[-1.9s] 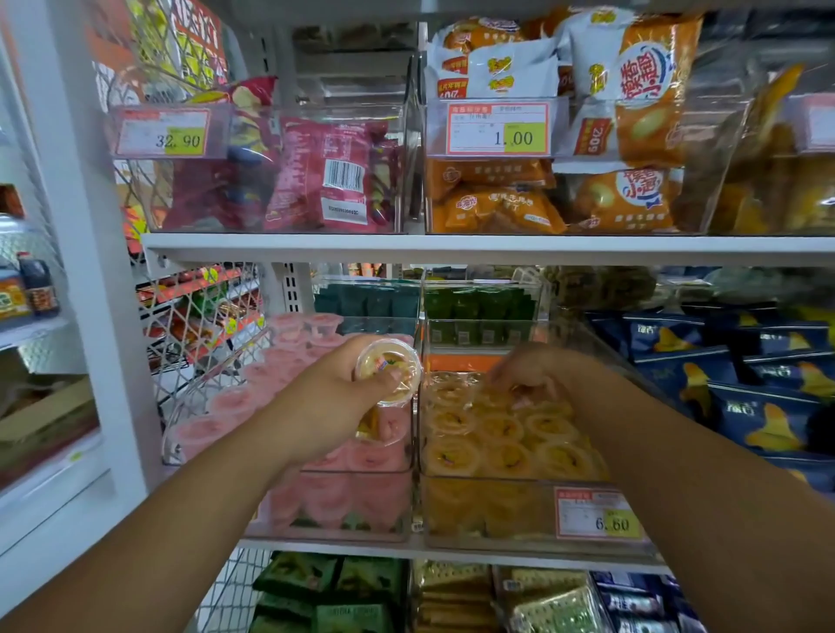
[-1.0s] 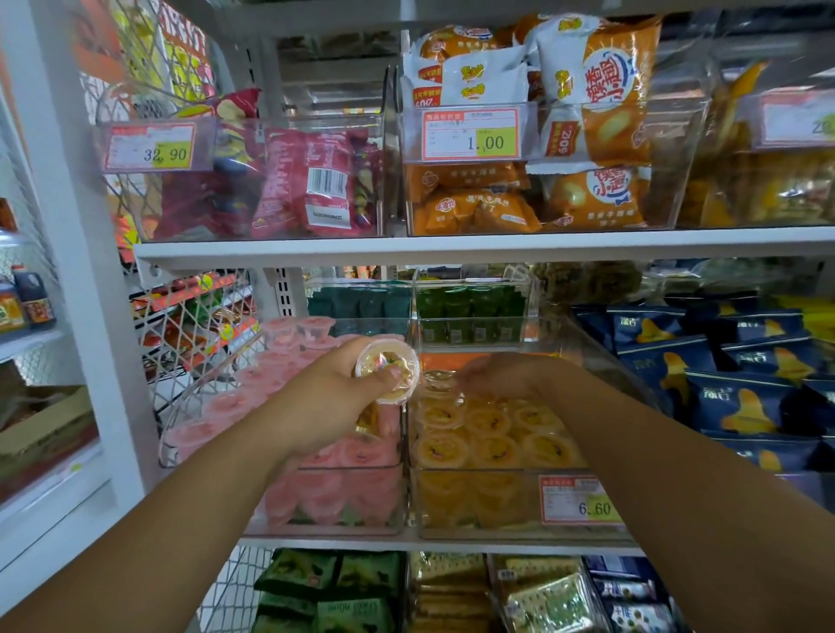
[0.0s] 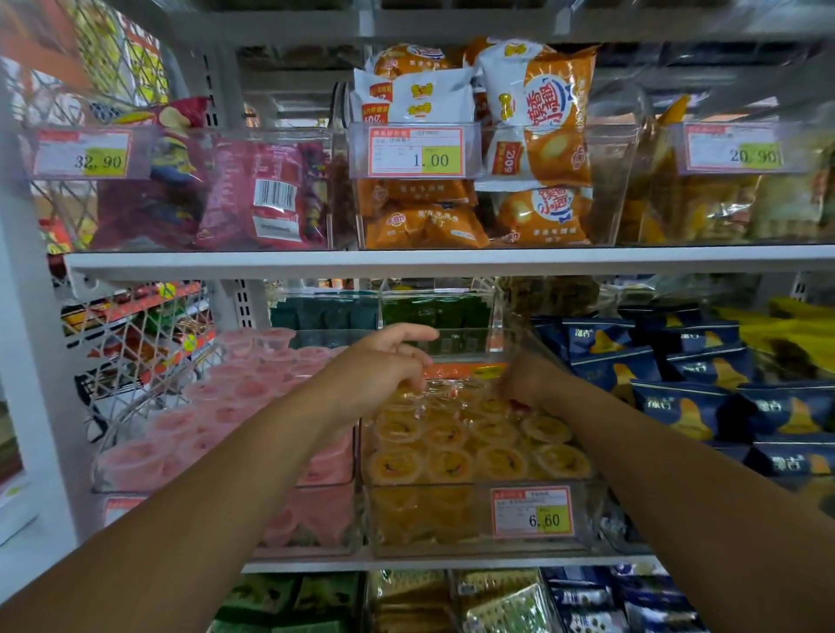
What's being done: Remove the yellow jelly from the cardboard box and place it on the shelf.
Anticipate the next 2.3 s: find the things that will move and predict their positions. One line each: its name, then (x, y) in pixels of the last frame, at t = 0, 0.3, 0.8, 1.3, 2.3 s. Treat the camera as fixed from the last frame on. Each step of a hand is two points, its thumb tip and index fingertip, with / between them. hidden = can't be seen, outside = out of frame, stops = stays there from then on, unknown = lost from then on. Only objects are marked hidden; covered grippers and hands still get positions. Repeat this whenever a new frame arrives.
left hand: (421, 377)/(441, 336) (443, 373)/(451, 334) (492, 369)/(490, 355) (497, 424)/(503, 398) (418, 603)/(444, 599)
right hand: (506, 396)/(506, 405) (497, 377)/(487, 371) (524, 367)/(517, 366) (522, 390)/(515, 386) (470, 621)/(442, 585)

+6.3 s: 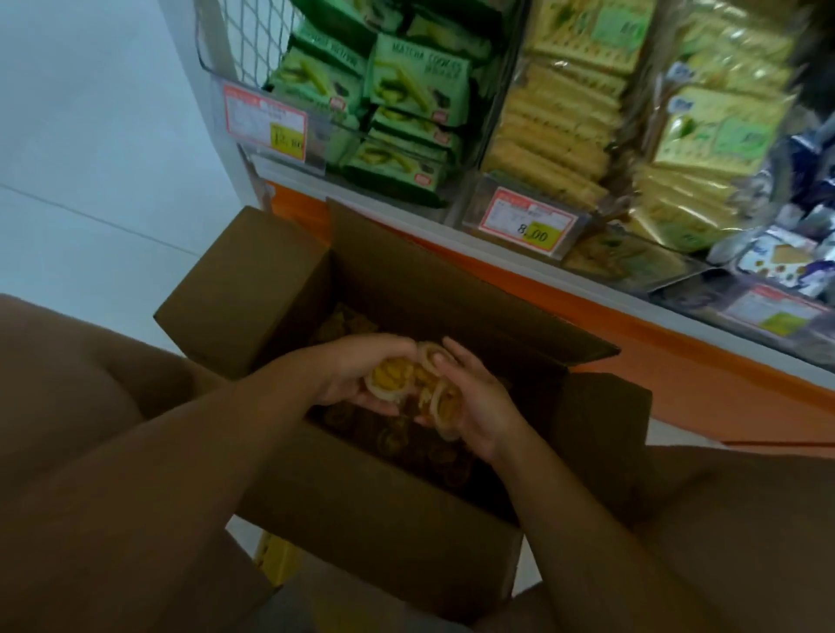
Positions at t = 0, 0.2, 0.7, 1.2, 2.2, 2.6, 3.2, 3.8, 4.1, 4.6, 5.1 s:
yellow jelly cups: (441, 392) (451, 376) (607, 240) hidden outside outside outside hidden hidden hidden hidden
yellow jelly cups: (390, 377) (396, 372) (497, 253) hidden hidden hidden hidden hidden hidden hidden hidden
left hand: (426, 364)/(424, 369) (447, 343)/(440, 350) (642, 200)/(594, 196) unknown
right hand: (432, 352)/(432, 338) (449, 349)/(441, 335) (624, 202)/(601, 200) unknown

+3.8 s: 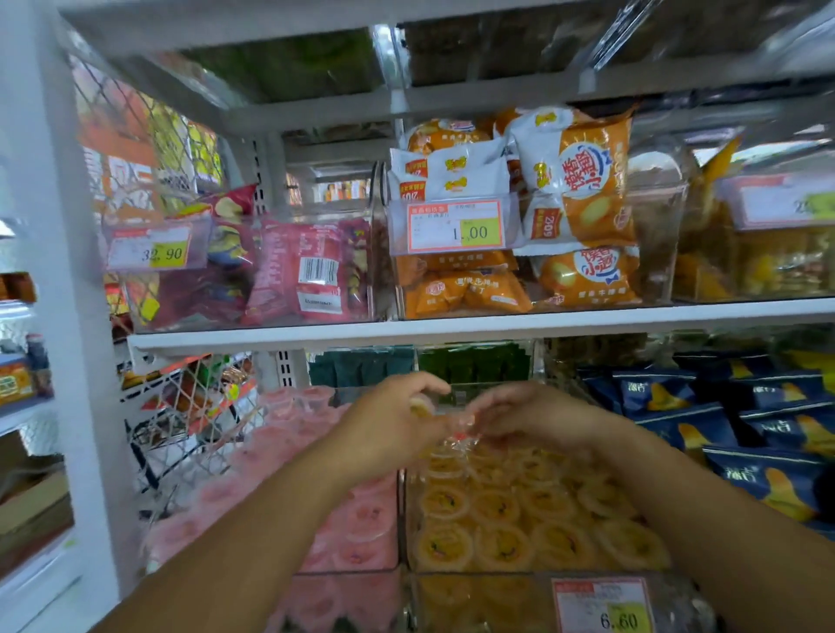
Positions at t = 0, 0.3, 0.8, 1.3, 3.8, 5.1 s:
yellow jelly cups: (423, 410) (471, 426) (447, 413) (445, 423) hidden hidden
left hand: (474, 413)/(460, 385) (520, 440)/(497, 371) (458, 423)/(463, 377) (450, 411)/(456, 391) (445, 509)/(454, 457) unknown
right hand: (481, 425)/(465, 419) (489, 405)/(463, 415) (508, 391)/(505, 391) (535, 425)/(536, 421) (508, 486)/(478, 480) outside

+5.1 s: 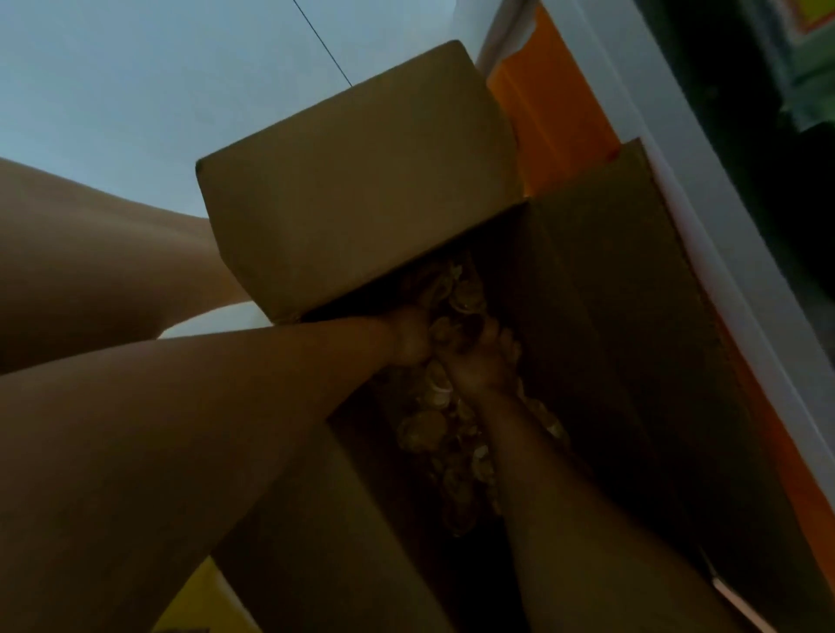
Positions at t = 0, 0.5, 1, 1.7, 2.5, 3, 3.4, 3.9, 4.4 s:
yellow jelly cups: hidden hidden (443, 394) (538, 504) hidden hidden hidden hidden hidden
right hand: (439, 337)/(485, 316) (433, 367)/(446, 348) (446, 358)/(430, 352) (595, 468)/(543, 420) unknown

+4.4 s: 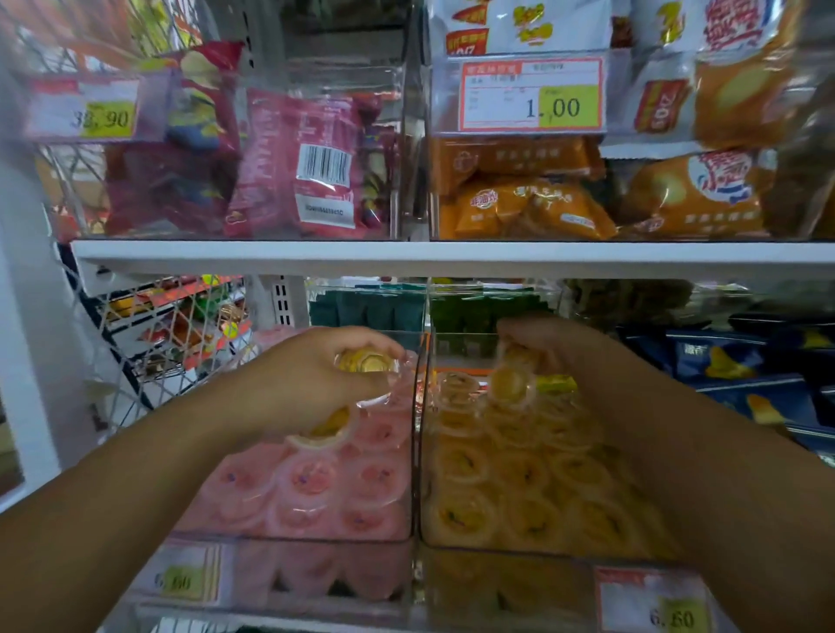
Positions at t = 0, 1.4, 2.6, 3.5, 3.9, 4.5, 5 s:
yellow jelly cups: (513, 376) (533, 386) hidden hidden hidden hidden hidden
yellow jelly cup: (368, 368) (394, 384) (409, 372) (566, 351) (589, 379) hidden hidden
yellow jelly cup: (325, 426) (340, 440) (360, 426) hidden hidden (450, 389) (485, 410)
left hand: (410, 371)/(420, 350) (437, 422)/(434, 373) (438, 406)/(449, 359) (504, 370)/(502, 340) (492, 360)/(492, 351) (480, 334)/(494, 344) (480, 336)/(517, 327)
right hand: (493, 330)/(497, 344) (498, 360)/(524, 375) (530, 342)/(533, 350) (588, 332)/(578, 324) (578, 341)/(585, 335) (579, 382)/(575, 376) (495, 412)/(470, 405)

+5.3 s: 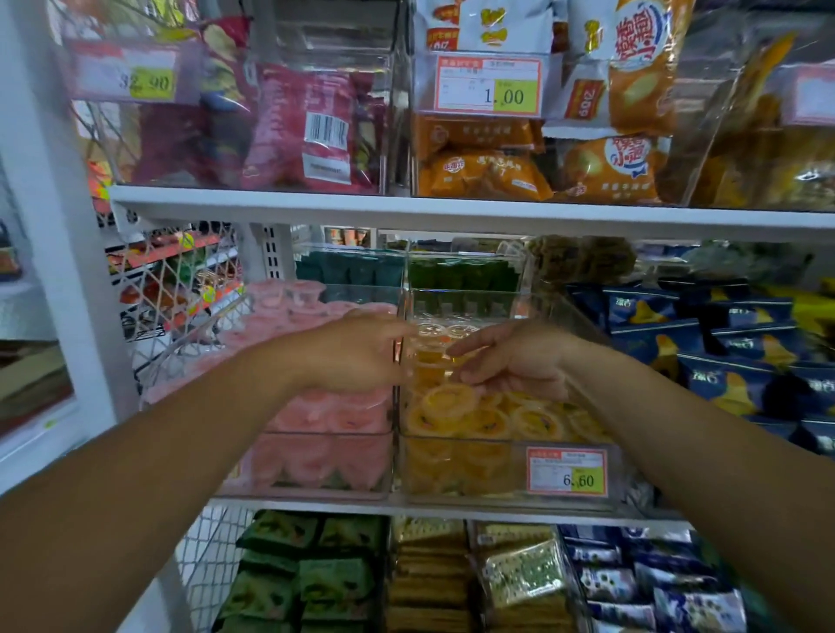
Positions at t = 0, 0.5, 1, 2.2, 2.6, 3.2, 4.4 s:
left hand: (423, 371)/(431, 325) (395, 392)/(413, 334) (364, 431)/(386, 380) outside outside outside outside
right hand: (462, 381)/(444, 357) (437, 398)/(429, 382) (474, 385)/(461, 380) unknown

